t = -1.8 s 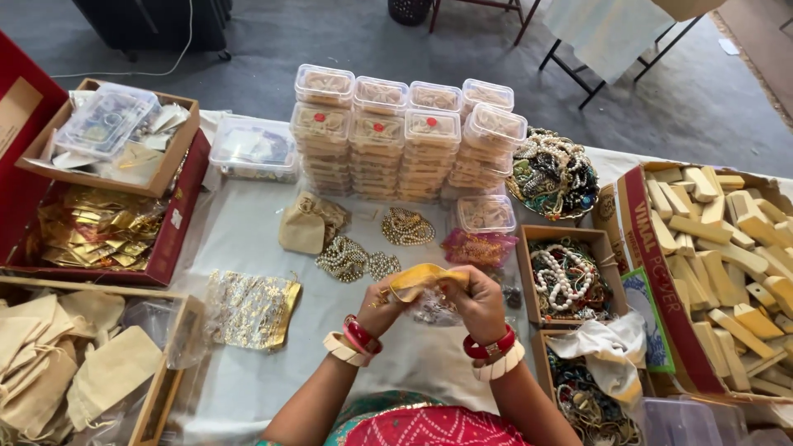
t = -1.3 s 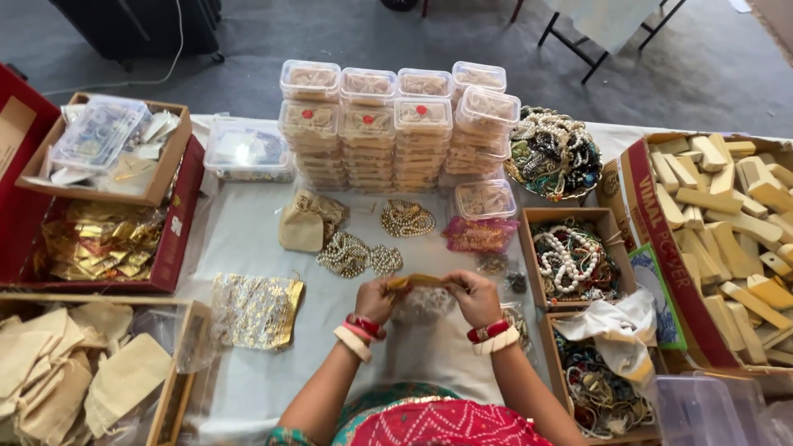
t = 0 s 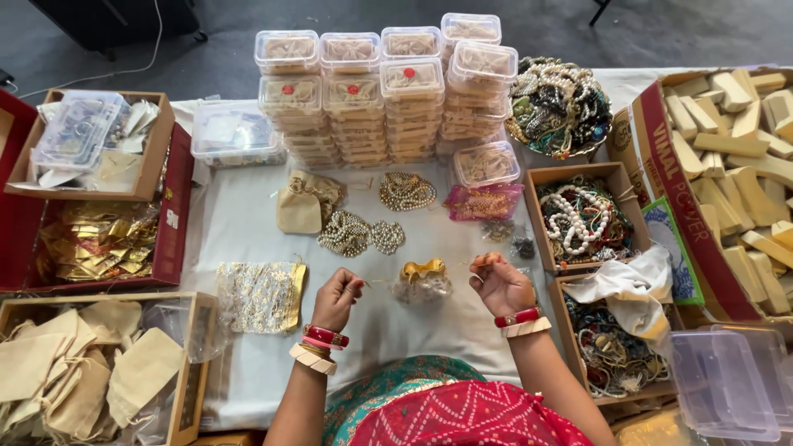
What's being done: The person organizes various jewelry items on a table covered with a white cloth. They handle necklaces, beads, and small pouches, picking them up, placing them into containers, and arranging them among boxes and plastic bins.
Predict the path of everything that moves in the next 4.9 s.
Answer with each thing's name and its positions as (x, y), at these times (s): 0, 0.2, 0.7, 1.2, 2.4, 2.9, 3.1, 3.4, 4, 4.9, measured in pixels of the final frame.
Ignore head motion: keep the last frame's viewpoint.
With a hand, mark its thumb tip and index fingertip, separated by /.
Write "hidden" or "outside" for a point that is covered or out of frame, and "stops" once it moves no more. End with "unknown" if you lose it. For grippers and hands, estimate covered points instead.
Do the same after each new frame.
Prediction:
sheer gold drawstring pouch with dark jewelry: (423, 281) (420, 278) (423, 297) (419, 287) (418, 285) (425, 292) (417, 283) (381, 249) (227, 207) (224, 201)
left hand: (360, 280)/(358, 287) (336, 264)/(341, 272) (412, 314)/(400, 258) (411, 282)/(413, 279) (408, 310)/(406, 271) (413, 319)/(417, 280) (410, 301)/(407, 277) (370, 262)/(370, 257) (231, 221)/(197, 213) (283, 227)/(253, 217)
right hand: (499, 260)/(493, 261) (522, 249)/(515, 250) (494, 251)/(491, 250) (432, 318)/(435, 271) (439, 304)/(425, 273) (435, 304)/(431, 282) (442, 285)/(441, 268) (460, 276)/(454, 264) (453, 288)/(449, 272) (486, 216)/(507, 197)

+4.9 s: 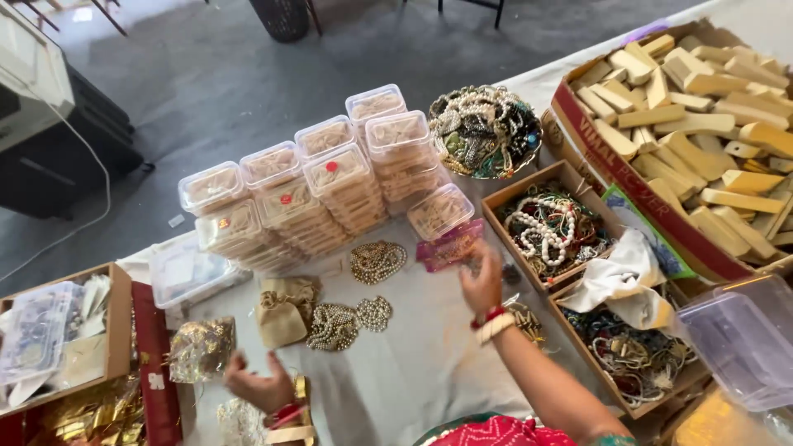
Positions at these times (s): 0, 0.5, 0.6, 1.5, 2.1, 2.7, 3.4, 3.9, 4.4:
pink organza pouch: (449, 247) (441, 296) (443, 327) (452, 331) (454, 333) (439, 340) (201, 367) (214, 340) (213, 338)
sheer gold and silver patterned pouch: (242, 424) (242, 424) (242, 424) (242, 424) (242, 424) (242, 424) (242, 424) (242, 424) (270, 413)
left hand: (271, 351)/(238, 353) (375, 354)/(369, 339) (385, 352)/(381, 337) (389, 322)/(393, 320) (437, 355)/(420, 308) (433, 352)/(419, 318) (203, 378)/(179, 380) (222, 353)/(204, 359) (272, 387)/(266, 389)
right hand: (462, 267)/(475, 243) (473, 315)/(471, 320) (478, 346)/(476, 352) (522, 304)/(528, 306) (488, 335)/(489, 310) (455, 316)/(450, 314) (445, 326)/(442, 307) (435, 345)/(430, 330) (436, 339)/(431, 325)

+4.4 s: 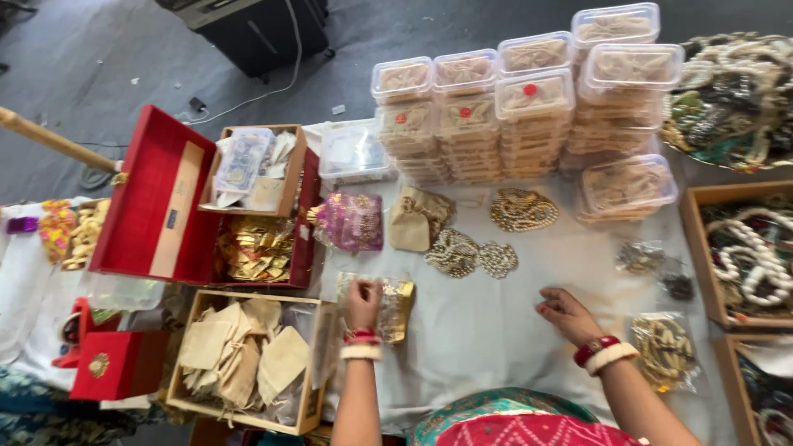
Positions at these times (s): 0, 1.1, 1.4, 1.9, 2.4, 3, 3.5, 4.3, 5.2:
sheer gold and silver patterned pouch: (378, 307) (505, 287) (502, 288) (512, 304) (547, 274) (544, 272) (555, 286) (535, 286) (555, 367)
clear packet of gold and cream beads: (663, 351) (626, 333) (547, 338) (539, 357) (540, 324) (539, 310) (562, 308) hidden hidden
left hand: (376, 284)/(370, 284) (509, 301)/(508, 297) (512, 301)/(513, 296) (541, 327)/(544, 321) (511, 312)/(507, 297) (516, 314)/(515, 299) (530, 332)/(533, 311) (534, 333)/(529, 312) (493, 309)/(488, 281)
right hand: (542, 308)/(540, 292) (613, 338)/(637, 326) (546, 343)/(558, 320) (539, 327)/(532, 315) (547, 320)/(545, 308) (553, 305)/(556, 293) (558, 308)/(569, 302) (539, 324)/(540, 308) (591, 316)/(586, 307)

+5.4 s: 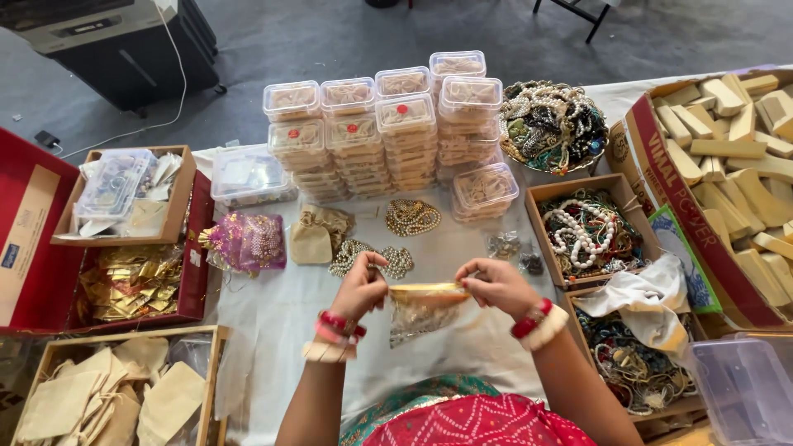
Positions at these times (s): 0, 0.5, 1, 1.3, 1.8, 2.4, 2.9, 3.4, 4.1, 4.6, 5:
sheer gold and silver patterned pouch: (425, 311) (420, 311) (387, 338) (390, 365) (409, 306) (446, 313) (445, 303) (458, 297) (446, 302) (443, 325) (431, 310)
left hand: (387, 286)/(388, 268) (408, 315)/(408, 292) (373, 287)/(371, 277) (364, 284)/(358, 280) (365, 287)/(394, 289) (447, 336)/(438, 301) (424, 298)/(423, 296) (441, 307)/(439, 302) (438, 312)/(446, 305) (408, 287)/(441, 293) (395, 290)/(393, 289)
right hand: (465, 282)/(458, 280) (437, 302)/(424, 262) (438, 285)/(430, 290) (411, 344)/(396, 306) (443, 285)/(439, 285) (468, 304)/(469, 300) (438, 349)/(433, 325) (458, 315)/(442, 295) (464, 298)/(447, 295) (459, 301)/(449, 293) (462, 317)/(469, 301)

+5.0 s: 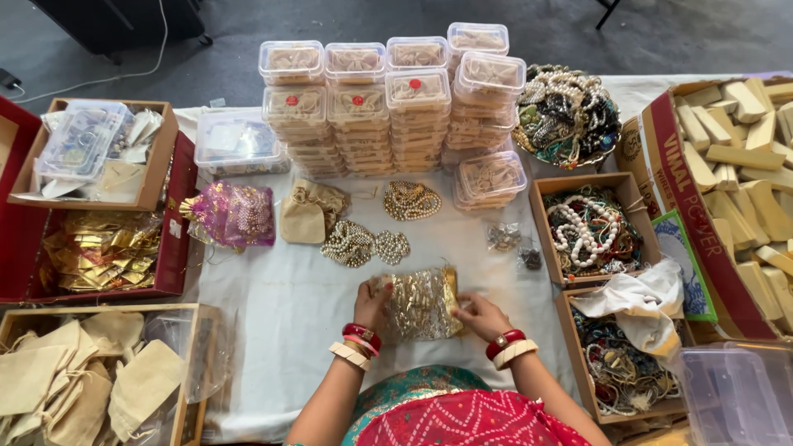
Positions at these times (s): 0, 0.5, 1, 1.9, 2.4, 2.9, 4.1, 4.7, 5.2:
sheer gold and silver patterned pouch: (421, 304) (421, 296) (425, 297) (414, 281) (423, 282) (346, 256) (219, 255) stops
left hand: (386, 280)/(384, 279) (398, 272)/(389, 250) (411, 290)/(416, 282) (345, 246)/(360, 251) (405, 277)/(385, 256) (335, 271)/(335, 263) (333, 247)/(323, 234) (363, 270)/(352, 246) (385, 264)/(367, 234)
right hand: (453, 312)/(460, 297) (440, 304)/(444, 298) (449, 282)/(449, 271) (491, 254)/(482, 258) (452, 287)/(451, 278) (445, 292)/(443, 277) (447, 282)/(444, 276) (450, 288)/(445, 282) (460, 293)/(456, 286)

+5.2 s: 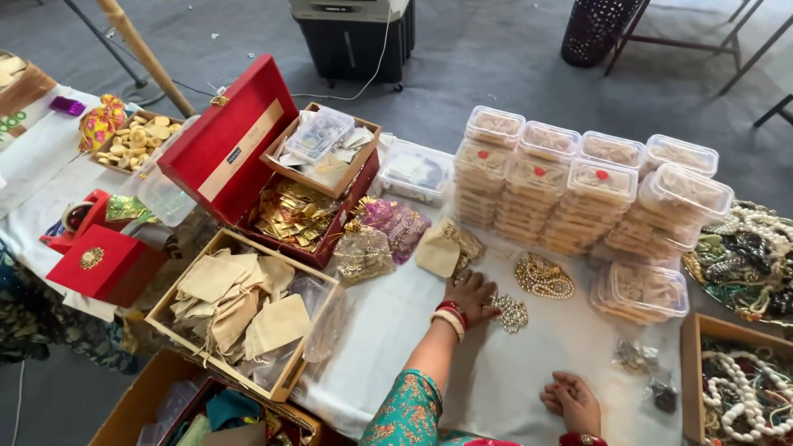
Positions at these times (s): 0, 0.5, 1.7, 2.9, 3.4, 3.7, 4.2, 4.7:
bunched pearl bead necklace: (471, 292) (477, 339) (476, 328) (477, 343) (491, 338) (491, 338) (489, 341) (451, 343)
pale gold foil pouch: hidden hidden (304, 201) (407, 319) (432, 326) (448, 328) (443, 341) (453, 340)
left hand: (499, 314)/(492, 280) (500, 364)/(495, 330) (315, 205)/(309, 211) (441, 338)/(440, 342) (442, 333)/(449, 326) (443, 325)/(447, 316) (430, 335)/(442, 319) (437, 330)/(456, 317)
right hand: (559, 382)/(556, 373) (554, 373)/(553, 365) (485, 353)/(501, 319) (469, 379)/(472, 327) (463, 374)/(461, 347) (462, 386)/(460, 371) (480, 371)/(473, 349) (474, 370)/(475, 337)

